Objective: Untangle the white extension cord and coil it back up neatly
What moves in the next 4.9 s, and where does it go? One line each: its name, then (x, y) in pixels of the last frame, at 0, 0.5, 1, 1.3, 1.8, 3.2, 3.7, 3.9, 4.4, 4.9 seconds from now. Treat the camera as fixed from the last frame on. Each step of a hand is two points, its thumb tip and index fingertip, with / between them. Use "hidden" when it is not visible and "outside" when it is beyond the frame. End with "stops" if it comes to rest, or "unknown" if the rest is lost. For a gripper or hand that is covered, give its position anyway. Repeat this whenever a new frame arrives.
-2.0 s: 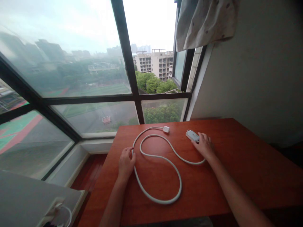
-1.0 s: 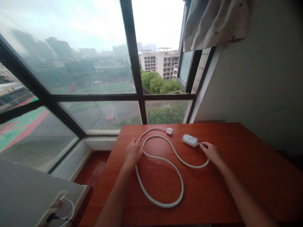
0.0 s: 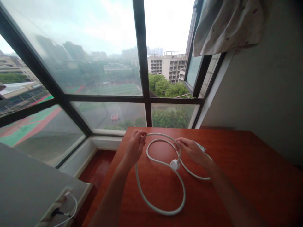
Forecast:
white extension cord: (166, 164) (171, 165) (167, 165) (168, 166) (167, 168) (171, 172) (170, 172) (169, 172) (167, 177) (174, 166)
left hand: (144, 137)/(147, 137) (175, 181)/(180, 189) (155, 177)/(161, 168) (142, 169)/(147, 163) (141, 163)/(142, 161) (148, 178)/(147, 179) (149, 177)/(146, 172) (146, 179)/(146, 168) (146, 187)/(150, 175) (157, 170)/(163, 161)
right hand: (176, 142)/(173, 144) (182, 140)/(181, 140) (155, 181)/(153, 177) (153, 182)/(148, 183) (159, 151)/(157, 153) (171, 164)/(167, 159) (171, 162)/(168, 158) (170, 165)/(166, 161) (165, 167)/(161, 166) (183, 162)/(174, 158)

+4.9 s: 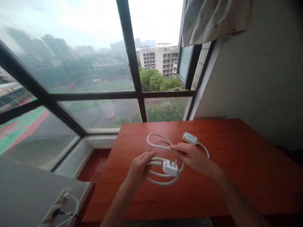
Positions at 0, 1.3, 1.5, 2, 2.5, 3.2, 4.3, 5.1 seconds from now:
white extension cord: (168, 158) (178, 156) (177, 158) (167, 158) (158, 154) (164, 159) (161, 161) (161, 160)
left hand: (152, 163)/(157, 154) (167, 142)/(170, 142) (164, 145)/(169, 140) (150, 150)/(156, 151) (140, 147)/(141, 150) (141, 156)/(143, 158) (134, 158)/(135, 162) (137, 145)/(140, 150)
right hand: (176, 153)/(168, 150) (171, 148)/(169, 153) (169, 151)/(168, 157) (156, 169)/(153, 169) (164, 153)/(160, 151) (164, 155)/(162, 152) (175, 152)/(178, 152) (165, 175)/(162, 180)

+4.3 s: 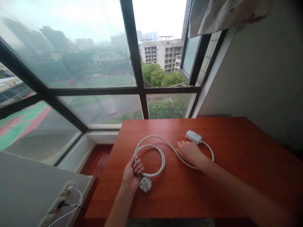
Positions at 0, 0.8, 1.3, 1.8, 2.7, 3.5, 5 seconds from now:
white extension cord: (163, 159) (163, 158) (162, 159) (162, 161) (167, 151) (160, 151) (207, 144)
left hand: (136, 155)/(137, 160) (138, 142)/(141, 147) (139, 142)/(141, 147) (140, 142)/(142, 146) (150, 144)/(151, 147) (149, 144)/(150, 146) (201, 155)/(201, 155)
right hand: (177, 150)/(180, 149) (167, 173)/(164, 178) (205, 180)/(187, 173) (206, 188)/(194, 178) (181, 127)/(174, 138) (172, 140)/(172, 139) unknown

